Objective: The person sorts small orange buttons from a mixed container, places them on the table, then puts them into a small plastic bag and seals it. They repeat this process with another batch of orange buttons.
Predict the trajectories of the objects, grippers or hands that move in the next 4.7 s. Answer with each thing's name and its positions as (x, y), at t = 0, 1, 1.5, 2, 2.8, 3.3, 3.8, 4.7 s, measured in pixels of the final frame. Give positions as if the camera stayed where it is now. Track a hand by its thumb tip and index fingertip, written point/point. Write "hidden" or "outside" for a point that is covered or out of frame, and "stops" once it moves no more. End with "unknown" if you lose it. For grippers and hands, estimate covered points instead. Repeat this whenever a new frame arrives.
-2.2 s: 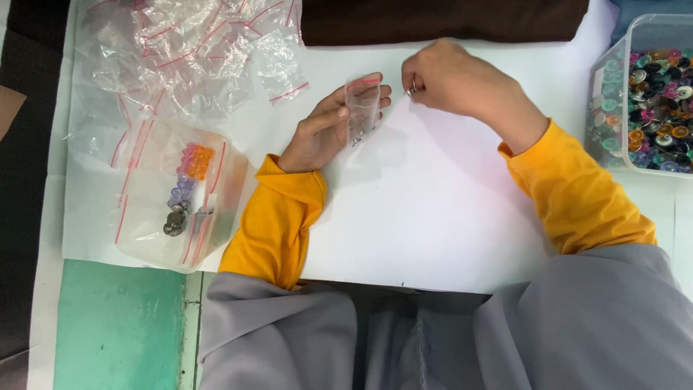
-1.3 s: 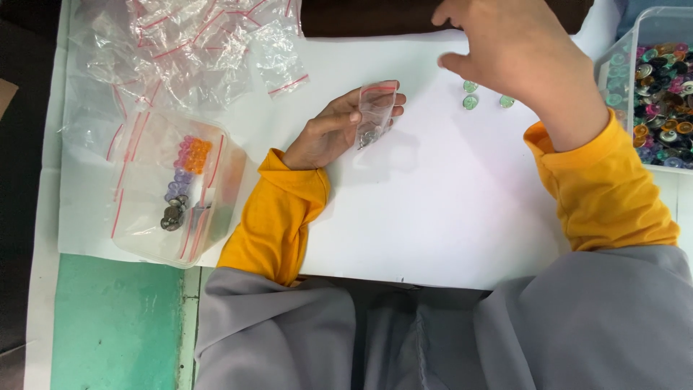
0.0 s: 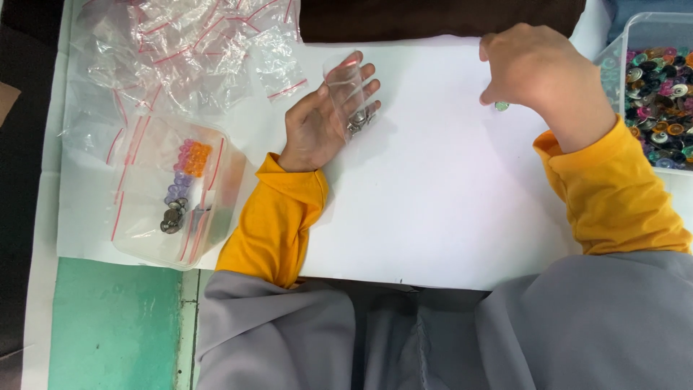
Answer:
small clear zip bag with red seal: (348, 97) (372, 128) (346, 97) (354, 101) (364, 76) (369, 65) (369, 60) (363, 64)
left hand: (327, 88)/(356, 58) (358, 118)/(392, 95) (307, 79)/(344, 56) (321, 89)/(371, 70) (364, 93)/(362, 90) (370, 99)/(371, 90) (354, 88)/(356, 82) (362, 93)/(358, 80)
right hand: (489, 100)/(486, 57) (365, 108)/(366, 107) (372, 105)/(390, 95) (368, 115)/(369, 107) (371, 103)/(372, 90) (382, 72)/(378, 76) (383, 81)/(385, 68) (377, 85)/(375, 64)

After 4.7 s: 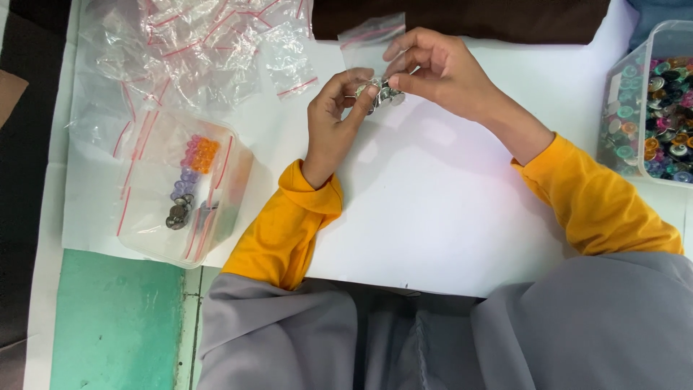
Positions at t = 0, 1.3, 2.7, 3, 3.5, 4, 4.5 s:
small clear zip bag with red seal: (375, 60) (382, 57) (384, 76) (378, 88) (372, 95) (373, 91) (374, 97)
left hand: (372, 89)/(369, 76) (381, 96)/(372, 94) (371, 92)/(365, 75) (367, 87)/(370, 92) (352, 79)/(353, 80) (353, 78)/(349, 90) (367, 88)/(364, 74)
right hand: (389, 82)/(387, 60) (391, 77)/(388, 60) (385, 74)/(389, 66) (387, 75)/(386, 66) (382, 80)/(384, 80) (387, 69)/(398, 72) (379, 79)/(386, 80)

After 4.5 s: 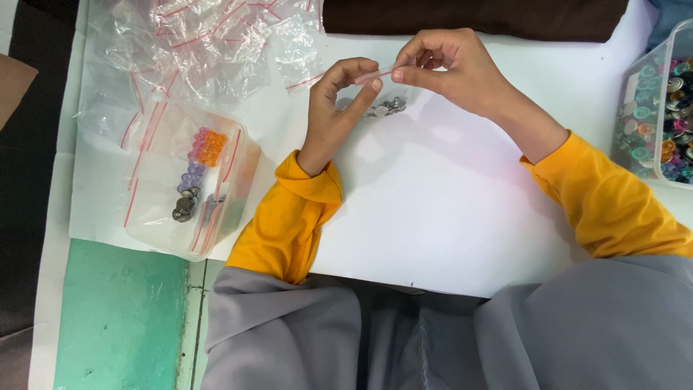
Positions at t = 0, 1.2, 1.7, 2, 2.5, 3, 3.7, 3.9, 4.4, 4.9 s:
small clear zip bag with red seal: (384, 92) (388, 88) (389, 78) (383, 77) (380, 76) (380, 46) (361, 78) (333, 109) (189, 183) (166, 180)
left hand: (377, 82)/(374, 68) (376, 77)/(371, 81) (366, 71)/(368, 81) (359, 69)/(359, 81) (354, 66)/(358, 82) (374, 78)/(361, 51) (355, 100)/(350, 108) (320, 138)/(316, 139) (136, 218)/(134, 223) (150, 213)/(135, 210)
right hand: (390, 74)/(397, 74) (392, 70)/(396, 71) (403, 56)/(413, 55) (403, 57)/(411, 56) (400, 47)/(406, 51) (374, 66)/(370, 67) (373, 101)/(367, 99) (338, 128)/(331, 125) (158, 177)/(144, 186) (139, 184)/(133, 191)

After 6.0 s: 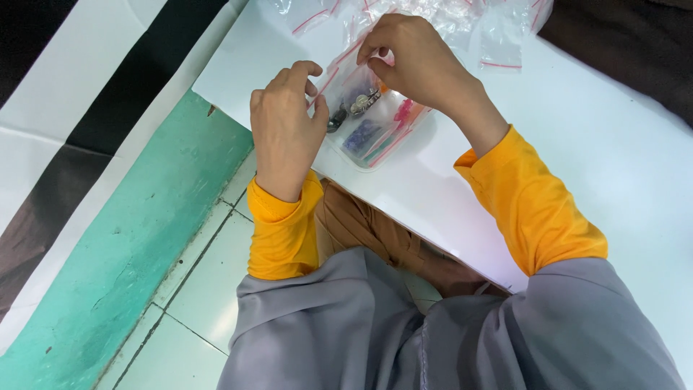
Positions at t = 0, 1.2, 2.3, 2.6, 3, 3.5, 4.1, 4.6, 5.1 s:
left hand: (312, 100)/(319, 75) (474, 172)/(484, 159) (619, 197)/(634, 183) outside outside outside outside outside outside
right hand: (375, 61)/(360, 64) (496, 43)/(488, 52) (635, 202)/(643, 179) outside outside outside outside outside outside

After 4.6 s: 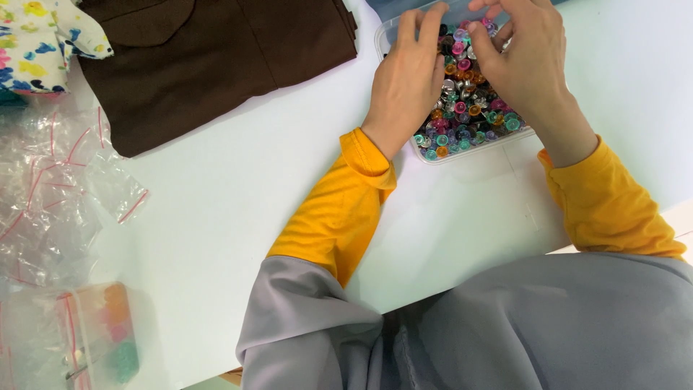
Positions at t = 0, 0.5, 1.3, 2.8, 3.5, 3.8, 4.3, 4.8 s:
small orange button: hidden hidden hidden (462, 44) (295, 137) (295, 142) (304, 139) (305, 137)
small orange button: hidden hidden hidden hidden (316, 151) (316, 137) (317, 136) (324, 133)
left hand: (434, 55)/(443, 10) (422, 75)/(432, 78) (433, 114)/(429, 91) (469, 52)/(476, 29) (286, 154)/(281, 143) (287, 156)/(276, 150) (292, 156)/(286, 143) (293, 154)/(288, 142)
right hand: (473, 26)/(475, 11) (483, 57)/(465, 56) (476, 52)/(461, 61) (475, 50)/(465, 40) (316, 159)/(307, 154) (304, 143)/(303, 134) (308, 145)/(304, 133) (316, 141)/(310, 130)

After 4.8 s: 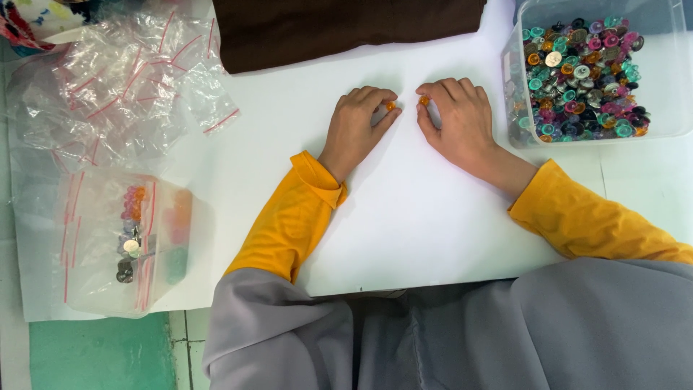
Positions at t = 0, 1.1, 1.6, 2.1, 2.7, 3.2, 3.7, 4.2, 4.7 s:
small orange button: (390, 105) (368, 106) stops
small orange button: (424, 101) (403, 104) stops
small orange button: hidden hidden hidden (510, 11) (324, 105) stops
left hand: (395, 111)/(395, 98) (513, 57)/(526, 76) (539, 58)/(546, 51) (501, 21)/(522, 5) (324, 110)/(326, 102) (335, 120)/(336, 108) (336, 117)/(336, 102) stops
right hand: (421, 104)/(420, 92) (563, 77)/(562, 64) (589, 51)/(576, 47) (533, 47)/(530, 37) (356, 98)/(351, 94) (358, 108)/(359, 101) (359, 110)/(362, 98) (393, 103)/(396, 88) (394, 102)/(398, 87)

